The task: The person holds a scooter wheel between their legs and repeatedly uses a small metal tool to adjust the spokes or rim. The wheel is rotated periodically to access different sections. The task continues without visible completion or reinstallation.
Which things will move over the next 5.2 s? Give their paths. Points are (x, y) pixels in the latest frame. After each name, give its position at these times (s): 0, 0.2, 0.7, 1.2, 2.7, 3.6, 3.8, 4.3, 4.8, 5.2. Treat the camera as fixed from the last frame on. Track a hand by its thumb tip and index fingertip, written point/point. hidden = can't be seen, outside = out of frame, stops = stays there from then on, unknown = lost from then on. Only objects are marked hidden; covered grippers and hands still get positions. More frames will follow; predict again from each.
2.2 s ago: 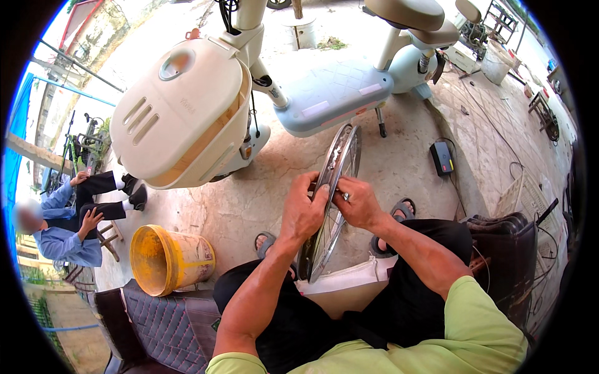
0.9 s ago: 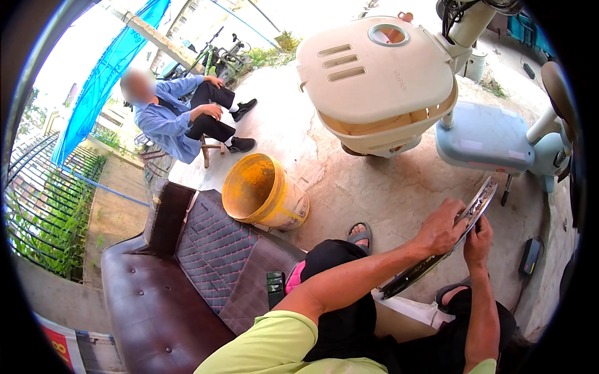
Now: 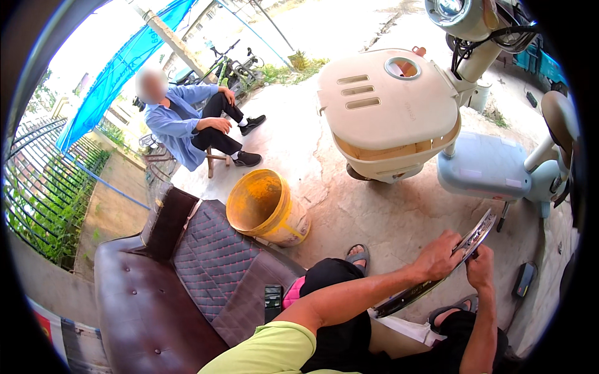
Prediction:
small metal spoke wrench: (474, 254) (480, 254) (483, 246) (479, 247) (466, 260) (478, 250) (474, 252) (470, 251) (460, 250) (473, 244)
left hand: (461, 250)/(457, 246) (463, 253)/(458, 249) (462, 251)/(456, 250) (460, 250)/(454, 250) (460, 247)/(460, 236) (462, 248)/(462, 240) (462, 249)/(462, 240) (459, 249)/(459, 242) (457, 240)/(454, 233) (460, 241)/(457, 235)
right hand: (465, 250)/(465, 248) (472, 249)/(471, 251) (478, 238)/(475, 235) (475, 237)/(472, 235) (459, 255)/(458, 250) (472, 246)/(472, 240) (470, 242)/(468, 237) (466, 242)/(466, 239) (457, 246)/(458, 238) (471, 236)/(469, 234)

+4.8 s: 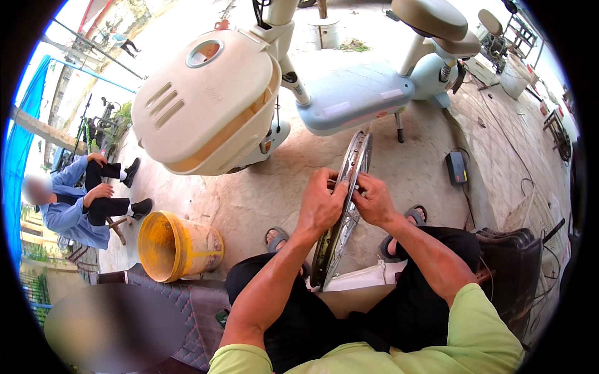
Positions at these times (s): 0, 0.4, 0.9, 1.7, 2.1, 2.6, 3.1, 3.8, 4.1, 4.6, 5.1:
chrome spoked wheel rim: (341, 211) (343, 214) (345, 215) (345, 206) (349, 207) (348, 207) (348, 208) (348, 210) (354, 213) (347, 208) (348, 207)
small metal spoke wrench: (358, 189) (372, 174) (373, 176) (364, 201) (369, 185) (365, 190) (370, 182) (361, 183) (371, 186) (363, 182) (364, 183)
right hand: (352, 187)/(348, 179) (365, 168)/(361, 167) (366, 169)/(364, 170) (355, 201)/(351, 193) (357, 184)/(352, 180) (354, 186)/(351, 180) (360, 181)/(360, 174) (353, 181)/(354, 181) (361, 183)/(361, 181) (352, 184)/(353, 179) (354, 185)/(357, 180)

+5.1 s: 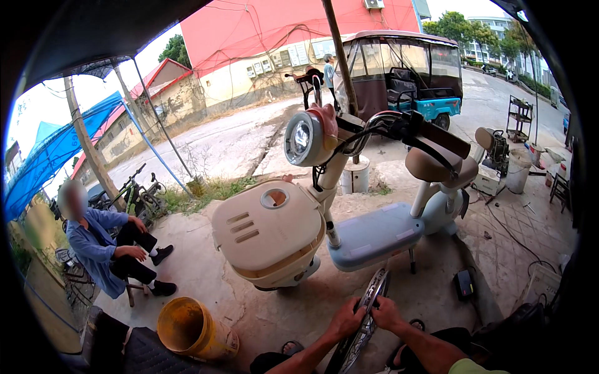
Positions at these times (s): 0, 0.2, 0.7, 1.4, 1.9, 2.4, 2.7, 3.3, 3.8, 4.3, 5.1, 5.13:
small metal spoke wrench: (375, 305) (375, 306) (377, 304) (379, 305) (379, 305) (379, 306) (382, 305) (384, 304) (387, 302) (385, 303) (377, 306) (379, 304)
right hand: (367, 307)/(370, 303) (367, 307)/(371, 304) (369, 308)/(372, 304) (374, 304)/(373, 304) (372, 304)/(371, 303) (372, 304)/(371, 304) (375, 304)/(370, 304) (377, 300)/(371, 300) (379, 299)/(374, 297) (381, 297)/(376, 295) (373, 301)/(365, 301) (373, 301)/(365, 302)

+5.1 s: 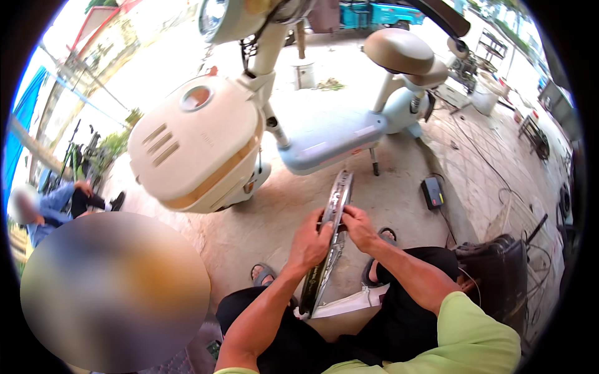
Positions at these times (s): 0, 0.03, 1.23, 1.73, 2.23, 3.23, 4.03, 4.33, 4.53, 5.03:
small metal spoke wrench: (343, 218) (346, 216) (336, 217) (330, 218) (330, 217) (339, 219) (342, 230) (341, 229) (349, 216) (347, 216)
left hand: (330, 222)/(328, 211) (329, 222)/(326, 211) (324, 221)/(323, 210) (314, 221)/(314, 210) (315, 219)/(316, 210) (326, 221)/(323, 210) (332, 226)/(330, 214) (330, 225)/(327, 213) (330, 225)/(327, 216) (333, 225)/(327, 229)
right hand: (339, 211)/(329, 212) (338, 212)/(329, 213) (331, 213)/(322, 213) (324, 215)/(315, 215) (322, 212)/(315, 213) (332, 214)/(323, 211) (335, 228)/(329, 229) (334, 229)/(329, 228) (339, 219)/(337, 215) (338, 215)/(335, 210)

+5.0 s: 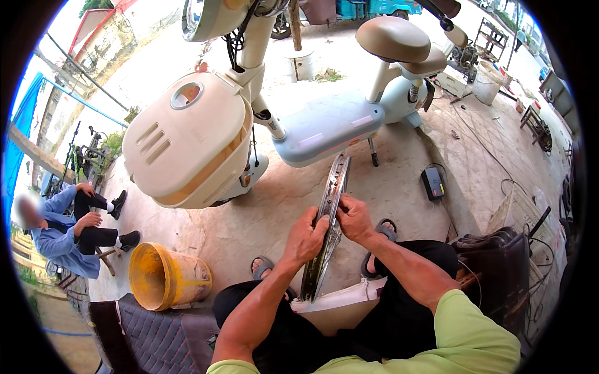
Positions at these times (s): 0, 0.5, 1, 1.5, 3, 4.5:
small metal spoke wrench: (343, 209) (343, 208) (334, 222) (346, 201) stops
left hand: (327, 217)/(322, 221) (327, 218)/(322, 221) (319, 212)/(316, 201) (322, 212)/(320, 203) stops
right hand: (333, 207)/(330, 202) (334, 209)/(331, 204) (324, 221)/(319, 214) (336, 201)/(333, 196) (337, 196)/(334, 196) (334, 199)/(328, 199)

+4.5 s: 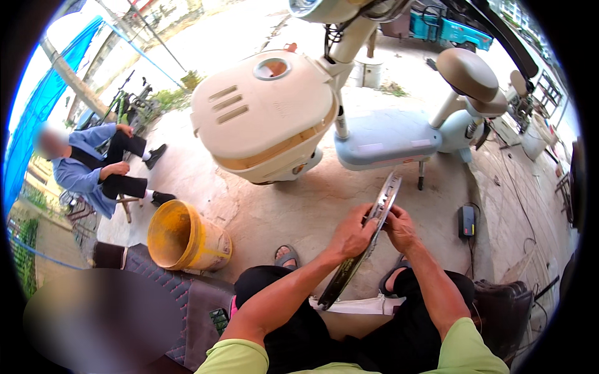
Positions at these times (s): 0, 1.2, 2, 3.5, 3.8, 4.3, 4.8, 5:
small metal spoke wrench: (390, 216) (386, 218) (386, 221) (395, 214) (394, 214) (392, 215) (388, 234) (388, 235)
right hand: (382, 208)/(376, 206) (382, 211)/(374, 206) (385, 210)/(376, 206) (388, 209)/(387, 208) (386, 209)/(387, 210) (386, 210)/(382, 208) (380, 230)/(376, 226) (377, 235)/(374, 228)

